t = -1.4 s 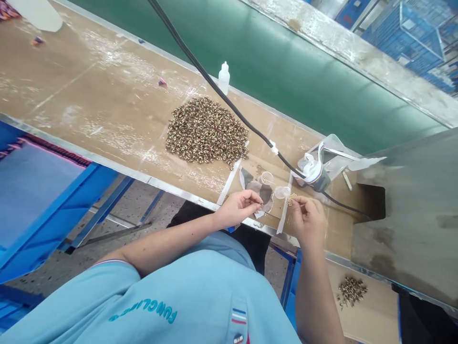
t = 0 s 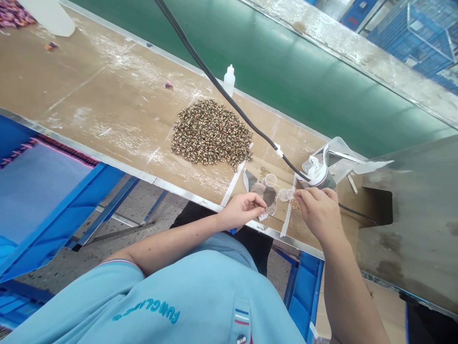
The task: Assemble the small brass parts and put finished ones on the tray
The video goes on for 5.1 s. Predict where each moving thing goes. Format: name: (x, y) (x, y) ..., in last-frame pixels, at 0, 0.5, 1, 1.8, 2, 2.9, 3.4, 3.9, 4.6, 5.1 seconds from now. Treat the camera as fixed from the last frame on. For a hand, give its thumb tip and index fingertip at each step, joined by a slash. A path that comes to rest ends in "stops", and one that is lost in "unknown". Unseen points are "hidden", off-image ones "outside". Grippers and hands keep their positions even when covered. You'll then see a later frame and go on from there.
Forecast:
thin applicator stick: (292, 197) (294, 198) (267, 206) (266, 206) (266, 206) (268, 209) hidden hidden hidden hidden
right hand: (296, 193)/(295, 198) (298, 200)/(295, 201) (270, 207)/(266, 209) (269, 211)/(264, 204) (268, 214)/(263, 204) (268, 216)/(264, 206) (269, 218)/(266, 213) (269, 217)/(266, 218) (306, 215)/(304, 216) (295, 211)/(292, 210)

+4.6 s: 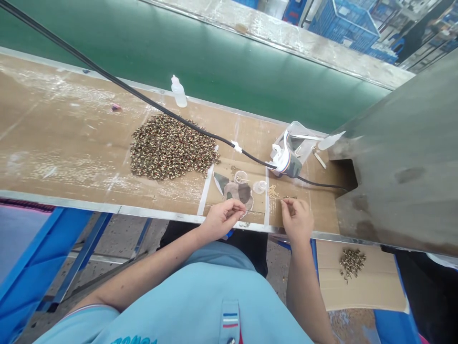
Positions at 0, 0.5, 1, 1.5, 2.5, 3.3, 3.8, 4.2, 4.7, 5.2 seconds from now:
left hand: (244, 214)/(245, 212) (242, 213)/(245, 212) (241, 213)/(245, 212) (243, 214)/(244, 211) (241, 204)/(242, 206) (242, 206)/(243, 206) stops
right hand: (283, 201)/(282, 202) (272, 199)/(270, 199) (273, 199)/(271, 199) (271, 197)/(269, 199) (244, 209)/(241, 204) (245, 208)/(242, 207) stops

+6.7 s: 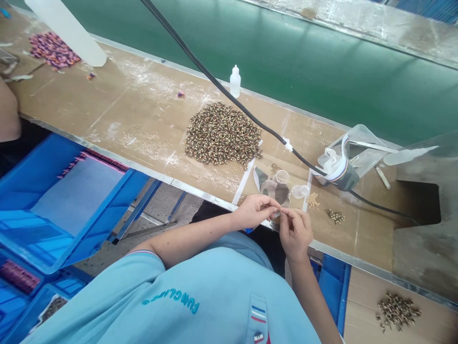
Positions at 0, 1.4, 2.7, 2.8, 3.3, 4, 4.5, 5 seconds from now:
thin applicator stick: hidden (303, 202) (307, 192) (307, 192) (307, 192) (307, 197) (279, 207) (278, 207)
left hand: (279, 210)/(281, 210) (240, 171)/(246, 173) (272, 202)/(271, 200) (272, 202)/(271, 200) (273, 203)/(273, 200) (277, 200)/(272, 198) (278, 205)/(272, 203) (279, 206)/(271, 204)
right hand: (283, 213)/(279, 210) (300, 204)/(296, 205) (312, 190)/(309, 194) (312, 190)/(309, 193) (314, 191)/(311, 193) (313, 197)/(309, 198) (281, 206)/(278, 208) (282, 210)/(275, 206)

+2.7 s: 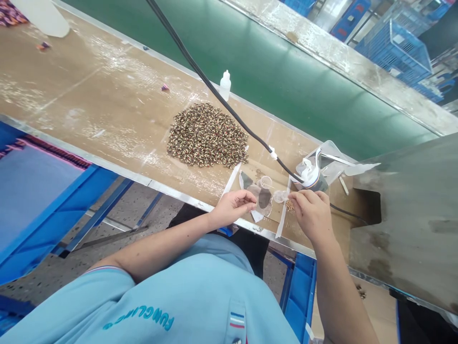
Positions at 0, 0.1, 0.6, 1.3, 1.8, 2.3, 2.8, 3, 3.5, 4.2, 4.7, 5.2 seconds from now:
small brass cap: (256, 204) (256, 204) (257, 204) (258, 204) (259, 210) (258, 209) (259, 209) (259, 210) (259, 219) stops
thin applicator stick: (287, 197) (287, 197) (287, 197) (288, 202) (262, 211) (262, 211) (264, 212) (263, 214) hidden hidden hidden hidden
left hand: (256, 206)/(255, 204) (256, 206)/(255, 204) (257, 207)/(256, 204) (261, 205)/(256, 202) (262, 210)/(257, 208) (263, 210)/(255, 208) (262, 210)/(255, 207) (263, 211)/(256, 208) (259, 220)/(256, 220) (263, 226)/(258, 220) stops
right hand: (291, 196)/(289, 199) (292, 196)/(289, 198) (293, 196)/(290, 198) (292, 202)/(288, 202) (265, 211)/(261, 212) (265, 214)/(259, 210) (267, 218)/(262, 208) (266, 219)/(263, 211) (263, 225)/(260, 220) (263, 228)/(264, 218) (263, 227)/(260, 219) (262, 228)/(257, 221)

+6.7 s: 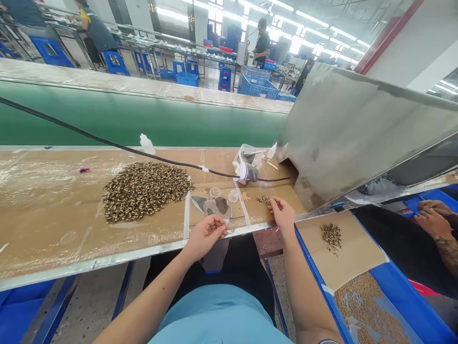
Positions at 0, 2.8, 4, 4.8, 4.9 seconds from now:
right hand: (271, 198)/(269, 199) (279, 200)/(276, 201) (252, 204)/(253, 209) (247, 205)/(245, 206) (247, 206)/(245, 206)

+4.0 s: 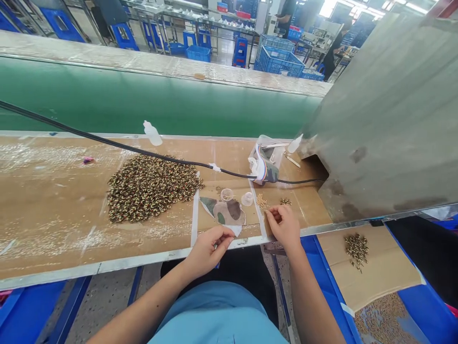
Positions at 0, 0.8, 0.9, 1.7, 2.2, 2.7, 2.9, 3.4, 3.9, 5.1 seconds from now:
small brass cap: (233, 237) (234, 237) (235, 237) (232, 221) (229, 222) (229, 221) (229, 222) (229, 223) (226, 222) (225, 220)
left hand: (230, 239)/(233, 240) (231, 240)/(233, 238) (231, 242)/(232, 239) (236, 227)/(234, 224) (231, 223)/(232, 223) (231, 222)/(230, 223) (231, 222)/(230, 224) (230, 223)/(229, 224) (226, 220)/(227, 223) (223, 219)/(227, 219)
right hand: (268, 210)/(268, 214) (261, 209)/(259, 209) (261, 210)/(259, 209) (235, 221)/(233, 223) (233, 223)/(232, 222) (233, 224)/(230, 222) (233, 224)/(230, 223) (233, 224)/(232, 224) (232, 225)/(226, 222) (229, 222)/(227, 222)

